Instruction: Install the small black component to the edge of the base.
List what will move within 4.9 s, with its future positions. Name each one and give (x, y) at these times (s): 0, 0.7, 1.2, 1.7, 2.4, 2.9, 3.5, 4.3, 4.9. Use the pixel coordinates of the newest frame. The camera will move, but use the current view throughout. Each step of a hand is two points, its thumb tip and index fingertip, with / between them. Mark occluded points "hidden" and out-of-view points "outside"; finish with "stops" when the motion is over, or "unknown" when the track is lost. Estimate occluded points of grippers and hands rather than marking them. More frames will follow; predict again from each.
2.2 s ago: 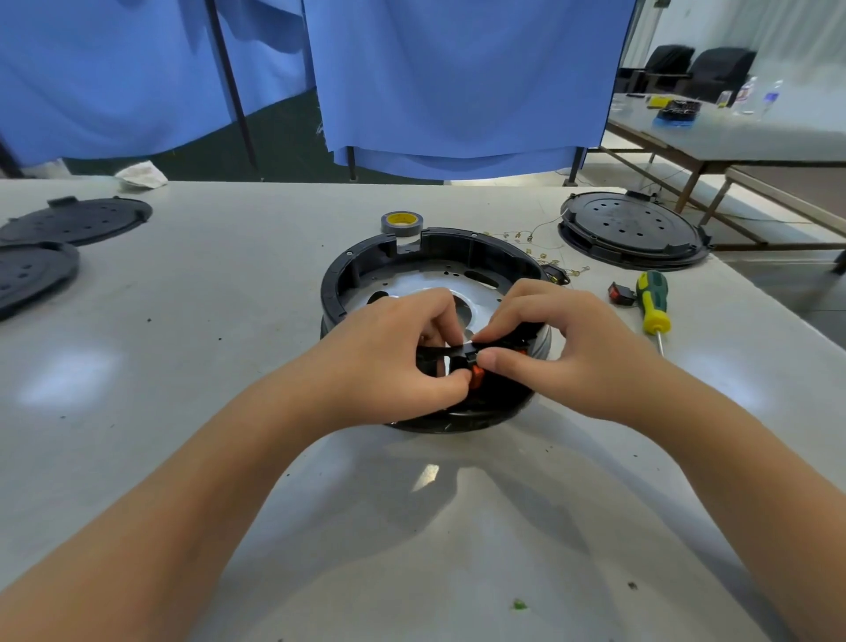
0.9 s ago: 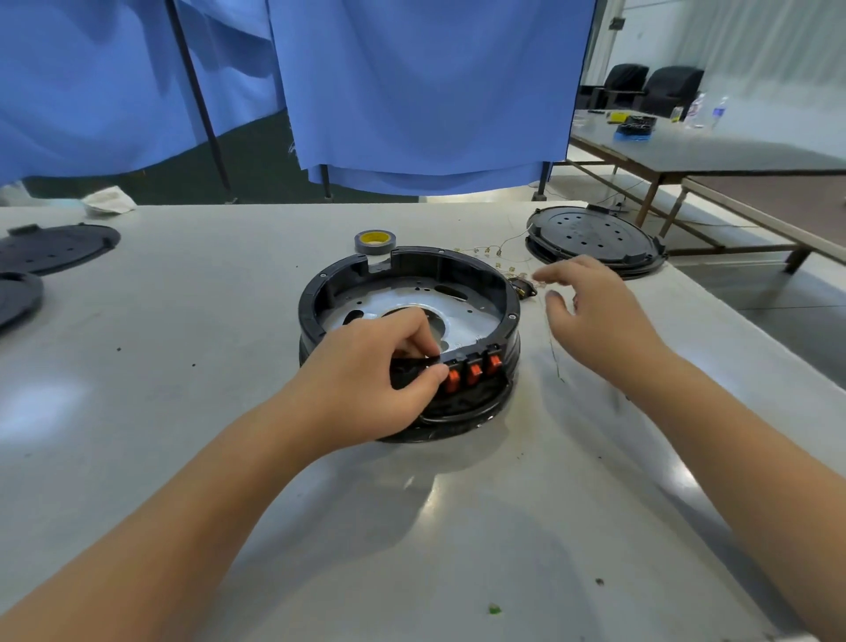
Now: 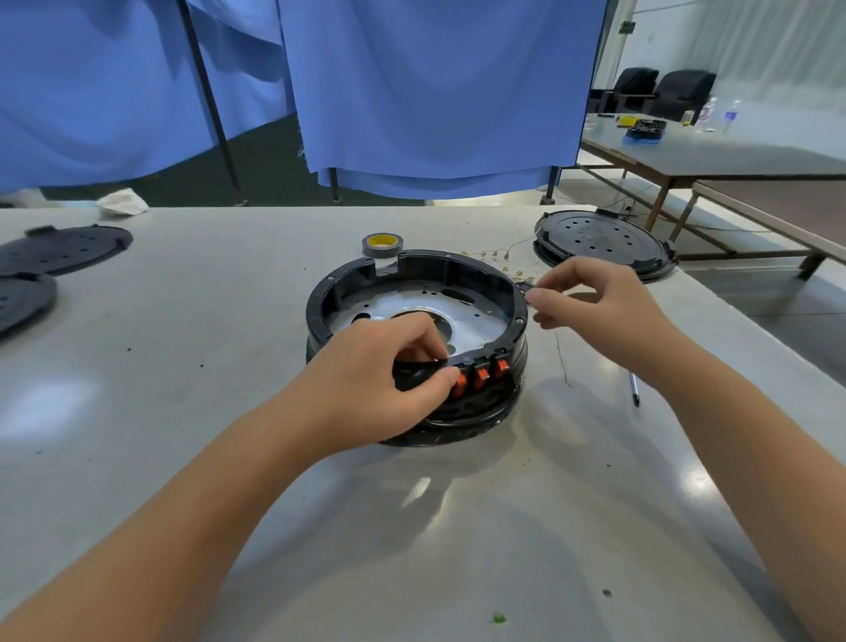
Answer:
black and red rocker switch: hidden (461, 360) (460, 369) (444, 392) (429, 383) stops
left hand: (457, 368)/(447, 367) (470, 387)/(446, 384) (471, 406)/(444, 383) (445, 413)/(436, 377) (433, 402)/(448, 370) (429, 396)/(429, 358) (429, 376)/(422, 372) (426, 399)/(415, 366) (435, 377)/(411, 372)
right hand: (525, 292)/(533, 292) (466, 386)/(448, 347) (464, 374)/(455, 344) (452, 405)/(433, 376) (438, 395)/(437, 377) (433, 398)/(436, 354) (436, 368)/(434, 364) (444, 396)/(438, 361) (440, 368)/(439, 363)

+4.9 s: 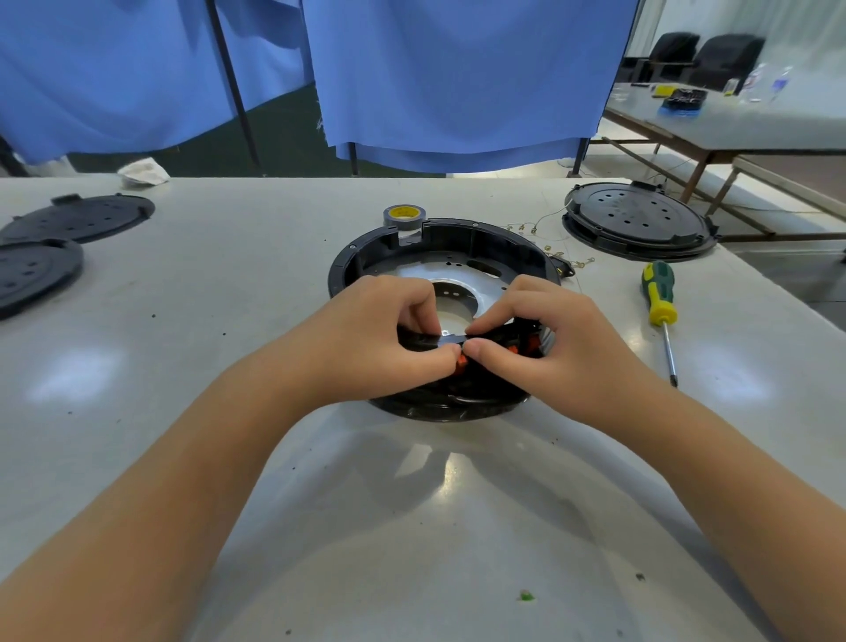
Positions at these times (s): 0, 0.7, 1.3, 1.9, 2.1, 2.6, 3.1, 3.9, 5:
round black base with metal plate: (444, 315) (445, 319) (444, 321) (444, 323) (443, 323) (444, 323) (443, 325) (467, 351) (467, 352)
black and red rocker switch: (460, 359) (453, 369) (447, 378) (437, 378) (436, 378) (428, 379) (429, 377) (343, 361) hidden
left hand: (464, 350)/(438, 345) (470, 349)/(428, 348) (463, 352)/(422, 348) (457, 353)/(416, 349) (455, 353)/(414, 347) (462, 355)/(401, 345) (363, 275)/(327, 232) (377, 276)/(427, 260) (491, 293)/(481, 243)
right hand: (468, 341)/(467, 335) (481, 353)/(469, 338) (477, 355)/(469, 338) (491, 349)/(488, 333) (496, 350)/(492, 331) (496, 347)/(495, 334) (537, 249)/(541, 238) (570, 322)/(551, 280) (585, 241)/(581, 256)

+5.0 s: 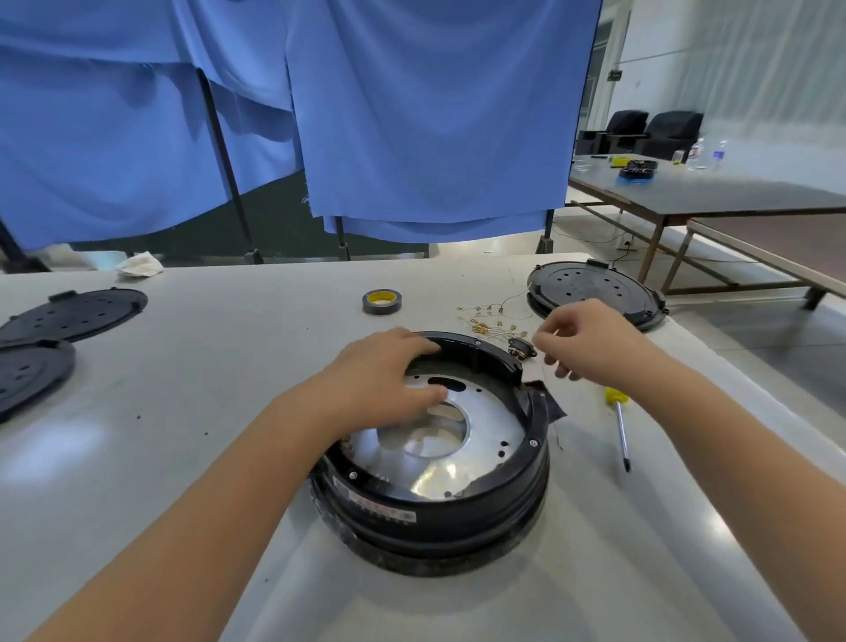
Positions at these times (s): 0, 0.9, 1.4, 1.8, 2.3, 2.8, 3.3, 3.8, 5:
small black power socket: (521, 348) (532, 340) (512, 349) (514, 367) (522, 376) (521, 381) (525, 373) (527, 372) (521, 378)
left hand: (451, 388)/(443, 338) (479, 453)/(465, 387) (493, 341)/(488, 358) (517, 352)/(520, 366) (521, 364)/(522, 379) (521, 366)/(520, 377) (529, 369)/(523, 369) (529, 372)/(524, 363) (526, 369)/(517, 374)
right hand: (533, 335)/(532, 347) (529, 343)/(533, 322) (510, 363)/(513, 331) (512, 377)/(515, 340) (532, 360)/(518, 357) (523, 359)/(513, 362) (529, 369)/(521, 358) (536, 375)/(524, 355) (524, 371)/(517, 366)

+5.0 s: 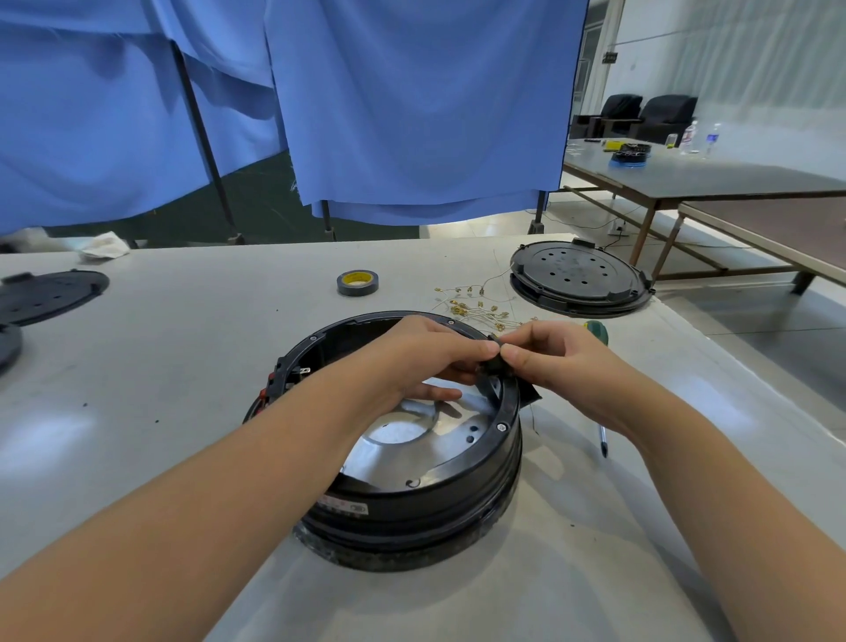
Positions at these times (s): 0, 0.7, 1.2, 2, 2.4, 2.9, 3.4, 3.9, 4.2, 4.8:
left hand: (498, 348)/(490, 354) (495, 352)/(492, 361) (493, 352)/(495, 362) (492, 349)/(494, 363) (494, 349)/(493, 367) (432, 345)/(448, 322) (443, 363)/(465, 310) (447, 366)/(465, 312) (451, 366)/(466, 314) (468, 334)/(464, 309)
right hand: (497, 351)/(490, 346) (494, 350)/(512, 370) (496, 350)/(512, 367) (496, 352)/(517, 368) (497, 352)/(512, 372) (483, 346)/(492, 324) (468, 348)/(500, 352) (464, 351)/(494, 341) (460, 348)/(488, 337) (505, 330)/(495, 317)

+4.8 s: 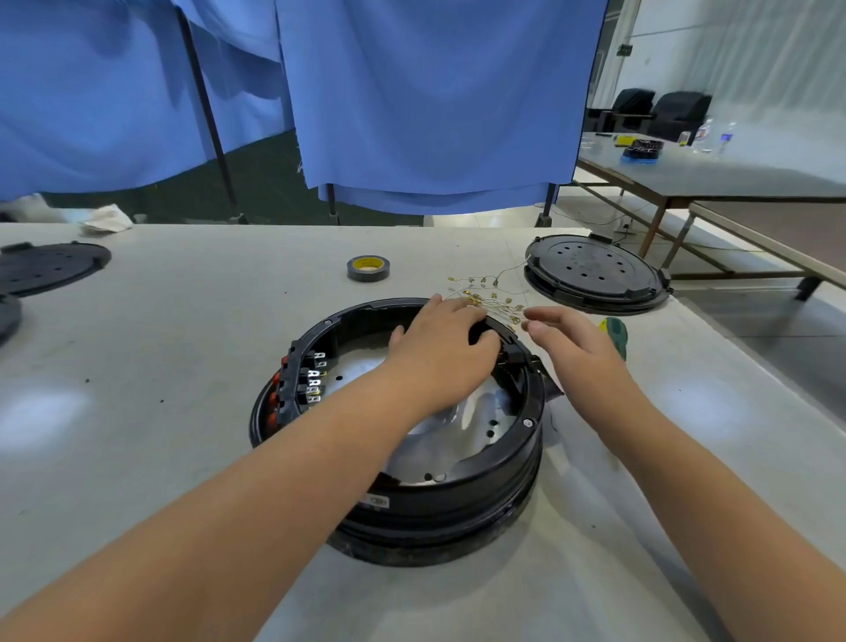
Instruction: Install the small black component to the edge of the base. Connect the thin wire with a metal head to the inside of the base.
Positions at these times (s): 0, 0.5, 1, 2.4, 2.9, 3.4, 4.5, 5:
thin white wire with brass terminals: (504, 271) (504, 271) (504, 271) (504, 271) (504, 271) (504, 271) (433, 186) (413, 229)
left hand: (490, 326)/(484, 300) (509, 343)/(481, 303) (501, 341)/(480, 303) (505, 341)/(484, 303) (433, 328)/(428, 293) (324, 327)/(354, 300) (346, 309)/(357, 300) (351, 310)/(351, 292)
right hand: (529, 323)/(519, 310) (516, 352)/(490, 333) (516, 355)/(486, 342) (512, 355)/(492, 335) (529, 328)/(516, 328) (485, 316)/(477, 312) (501, 225)/(484, 218) (495, 296)/(481, 290)

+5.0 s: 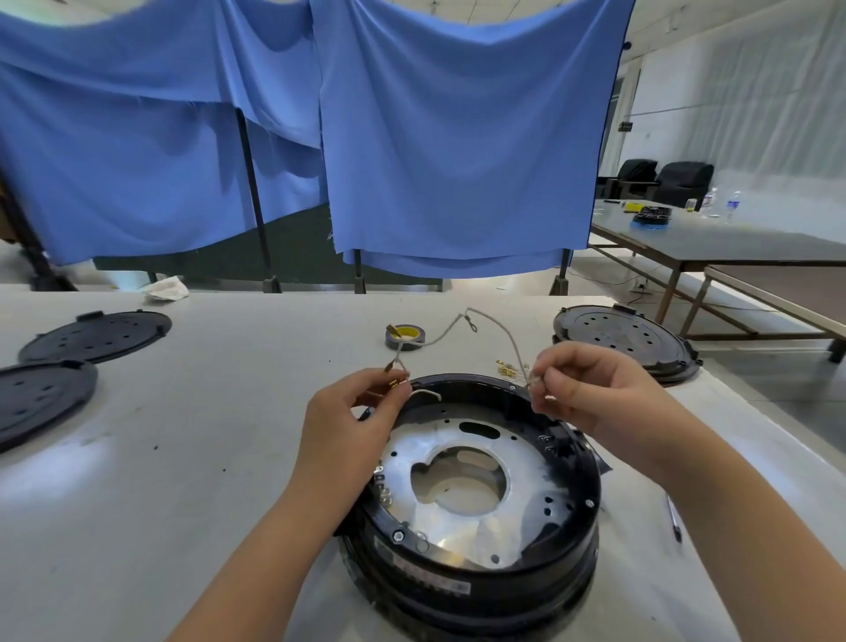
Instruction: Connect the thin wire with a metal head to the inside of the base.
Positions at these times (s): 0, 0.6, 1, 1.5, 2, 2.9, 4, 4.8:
round black base with metal plate: (468, 503) (468, 503) (468, 503) (468, 503) (468, 503) (467, 506) (500, 534) (496, 535)
thin white wire with brass terminals: (463, 315) (439, 409) (445, 418) (434, 420) (430, 416) (435, 484) (442, 527) (440, 531)
left hand: (409, 388)/(412, 373) (406, 386)/(415, 361) (428, 400)/(418, 358) (422, 403)/(423, 424) (416, 389)/(416, 413) (378, 391)/(382, 372) (387, 411)/(408, 383) (385, 414)/(420, 385)
right hand: (546, 383)/(535, 379) (435, 362)/(426, 398) (424, 385)/(411, 389) (424, 389)/(425, 385) (423, 438)/(414, 439) (406, 496)/(405, 505) (415, 520)/(409, 524) (409, 523)/(403, 524)

